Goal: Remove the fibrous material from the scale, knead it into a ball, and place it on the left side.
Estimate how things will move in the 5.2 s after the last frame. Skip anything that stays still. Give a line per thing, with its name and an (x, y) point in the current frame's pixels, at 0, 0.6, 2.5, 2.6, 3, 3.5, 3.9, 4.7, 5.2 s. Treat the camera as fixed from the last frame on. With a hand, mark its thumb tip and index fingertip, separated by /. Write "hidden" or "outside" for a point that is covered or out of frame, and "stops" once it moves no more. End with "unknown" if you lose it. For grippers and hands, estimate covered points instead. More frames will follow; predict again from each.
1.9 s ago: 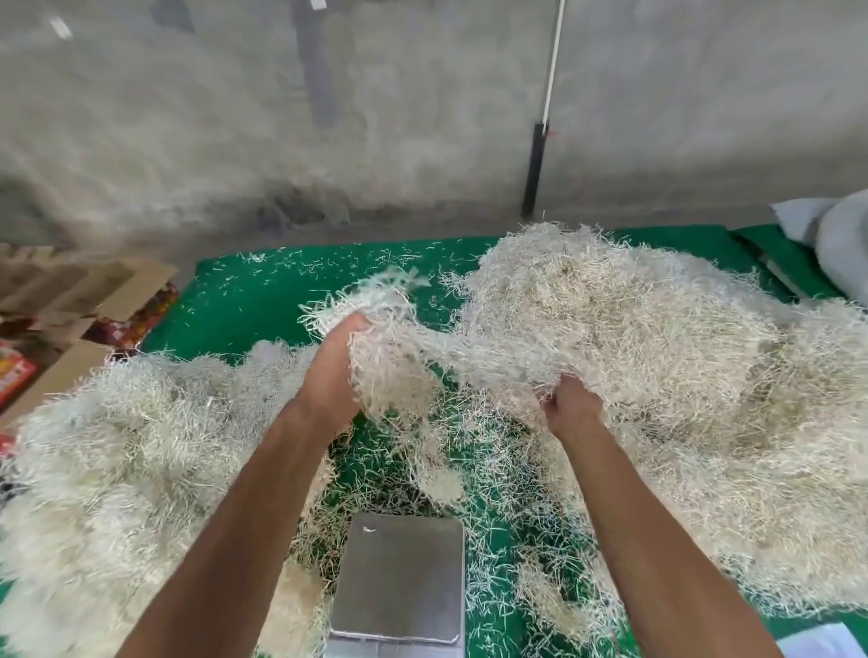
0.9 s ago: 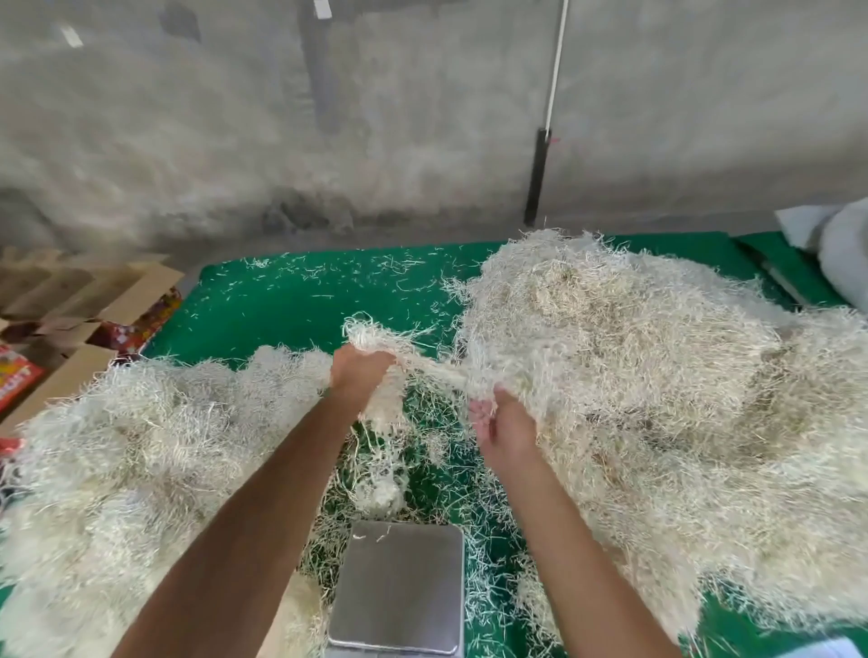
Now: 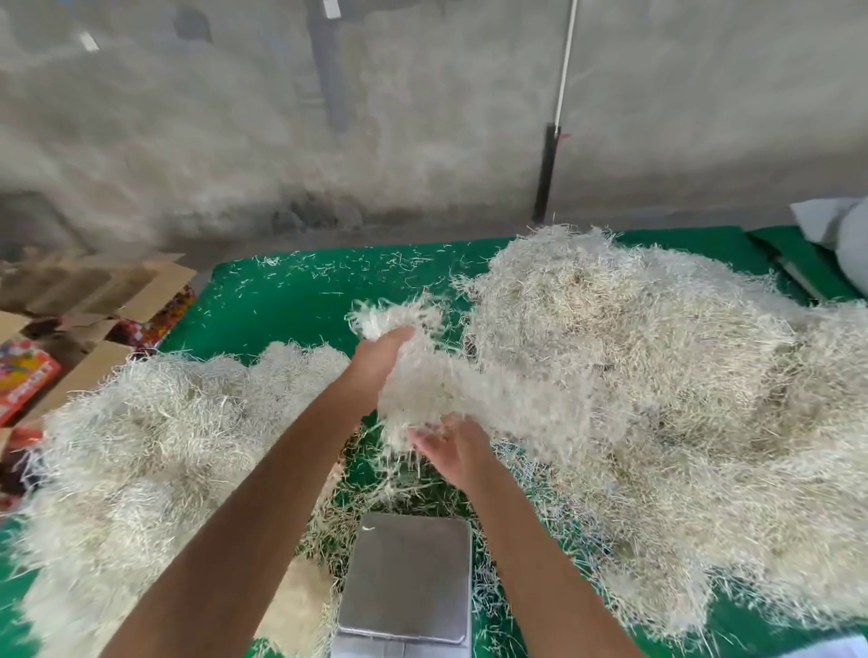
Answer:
clump of pale shredded fiber: (418, 377) (406, 407) hidden hidden (204, 385) (168, 428) (145, 450) (270, 445) (405, 459)
left hand: (414, 337)/(392, 341) (401, 394)/(397, 399) unknown
right hand: (446, 411)/(432, 430) (459, 388)/(451, 387) (512, 407)/(543, 413) (507, 441)/(535, 443) (479, 497)/(505, 488) (334, 453)/(346, 434) (233, 478)/(225, 487) (347, 432)/(344, 453) (398, 440)/(462, 419)

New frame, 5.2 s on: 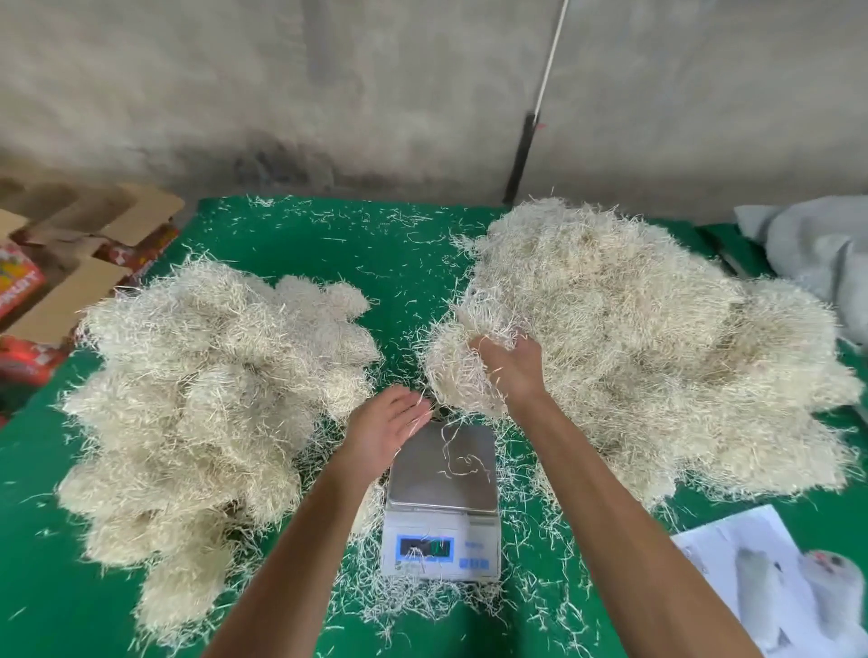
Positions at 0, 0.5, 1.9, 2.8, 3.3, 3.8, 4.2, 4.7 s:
clump of pale shredded fiber: (468, 358) (436, 456) (433, 450) (402, 429) (419, 376) (393, 381) (349, 345) (382, 337)
left hand: (409, 391)/(416, 394) (392, 442)/(391, 441) (354, 467)/(360, 477) (433, 432)/(402, 408) (418, 393)/(370, 371) (387, 370)/(343, 364) (348, 349)/(310, 354) (377, 345)/(357, 354)
right hand: (471, 337)/(513, 330) (443, 428)/(485, 387) (439, 427)/(489, 393) (399, 381)/(406, 396) (465, 307)/(462, 323) (475, 303)/(478, 314) (533, 277)/(532, 303) (562, 313)/(564, 325)

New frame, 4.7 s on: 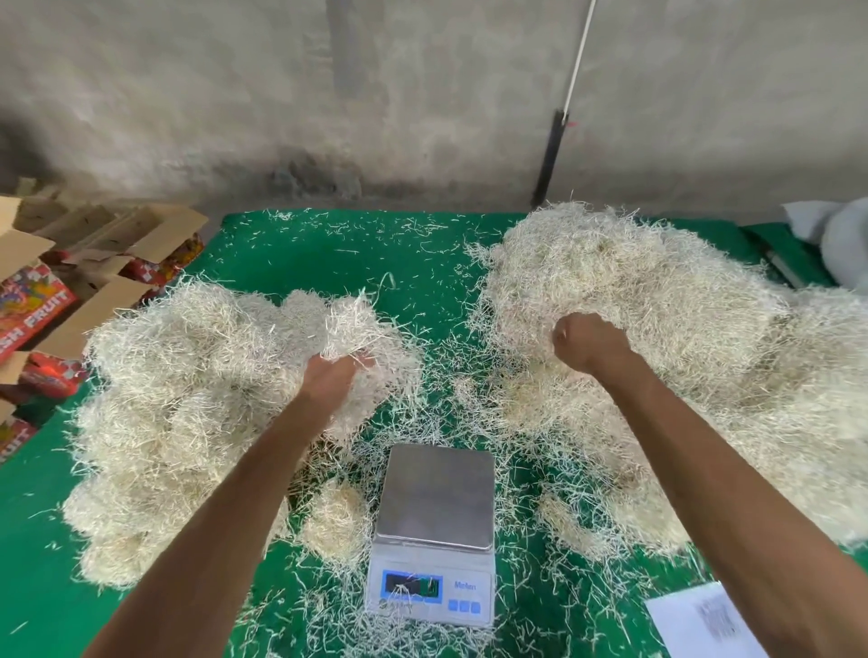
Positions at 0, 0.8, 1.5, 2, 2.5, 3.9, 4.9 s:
clump of pale shredded fiber: (369, 360) (389, 393) hidden hidden (412, 425) (411, 480) (411, 480)
left hand: (362, 368)/(345, 376) (405, 383)/(436, 402) unknown
right hand: (564, 333)/(568, 346) (500, 309)/(500, 320) (590, 273)/(569, 282) (565, 290)/(570, 282) (442, 438)/(431, 443) (476, 453)/(475, 475) (458, 450)/(458, 460)

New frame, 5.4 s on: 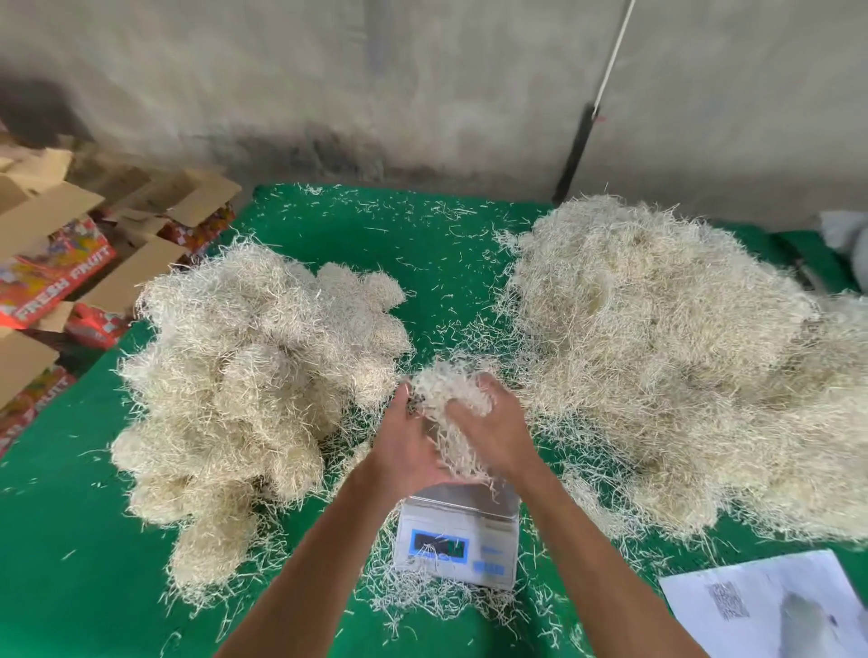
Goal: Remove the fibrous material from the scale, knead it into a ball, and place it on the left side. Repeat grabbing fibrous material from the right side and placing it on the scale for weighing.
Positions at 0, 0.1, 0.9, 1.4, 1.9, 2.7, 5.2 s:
clump of pale shredded fiber: (452, 414) (434, 411) (404, 422) (332, 367) (351, 442) stops
left hand: (418, 388)/(448, 410) (409, 392)/(431, 401) (432, 389)/(438, 407) (310, 412)/(316, 407) (419, 407)/(428, 400) (556, 362)/(535, 359) (434, 336)/(397, 250)
right hand: (445, 398)/(475, 374) (425, 406)/(436, 388) (397, 396)/(386, 380) (319, 374)/(357, 338) (427, 379)/(436, 368) (556, 407)/(558, 393) (478, 378)/(462, 383)

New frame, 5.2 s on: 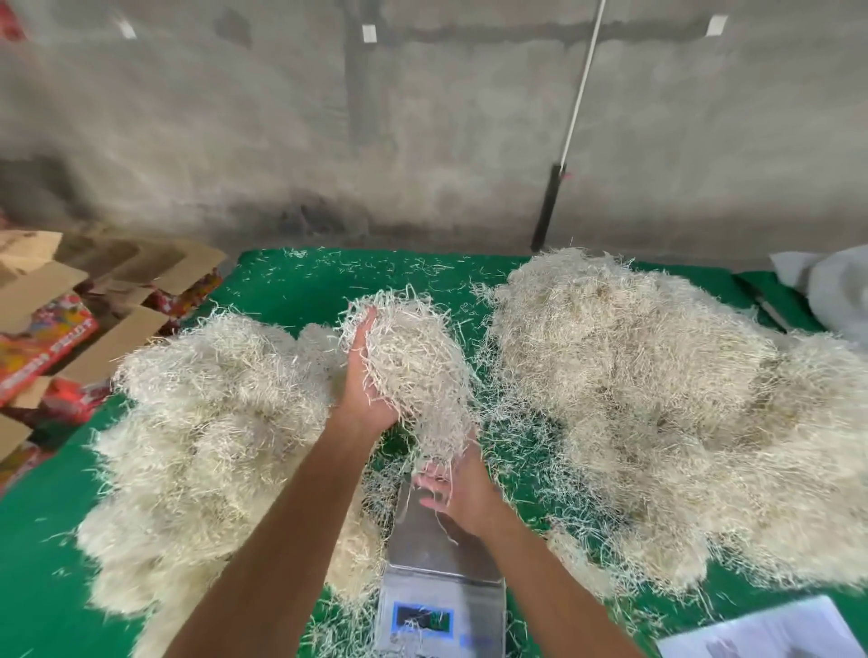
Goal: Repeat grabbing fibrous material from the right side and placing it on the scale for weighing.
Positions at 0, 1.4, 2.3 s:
clump of pale shredded fiber: (414, 369) (446, 505) (449, 511)
left hand: (402, 399)/(363, 320) (425, 491)/(414, 483) (404, 468)/(386, 467)
right hand: (453, 437)/(439, 442) (485, 468)/(489, 477) (503, 481)/(512, 484)

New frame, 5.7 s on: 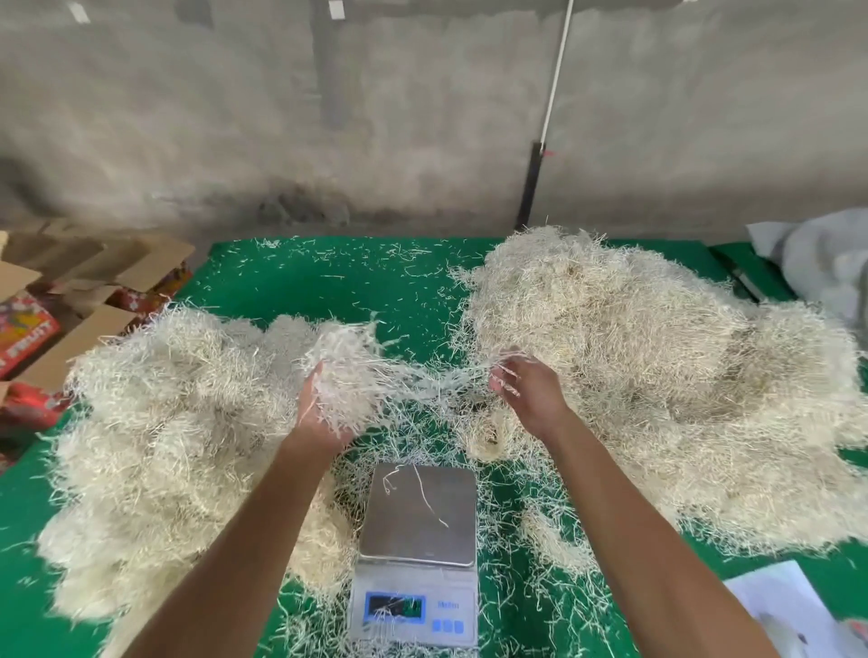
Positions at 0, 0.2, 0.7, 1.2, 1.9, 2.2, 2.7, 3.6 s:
clump of pale shredded fiber: hidden (400, 416) (393, 448) (416, 483) (409, 497) (409, 497) (409, 497) (405, 479)
right hand: (503, 368)/(495, 364) (415, 371)/(405, 379) (385, 443)/(409, 412) (450, 463)/(457, 445) (468, 476)/(491, 462) (498, 494)/(512, 463) (522, 502)/(536, 475) (429, 434)/(433, 435)

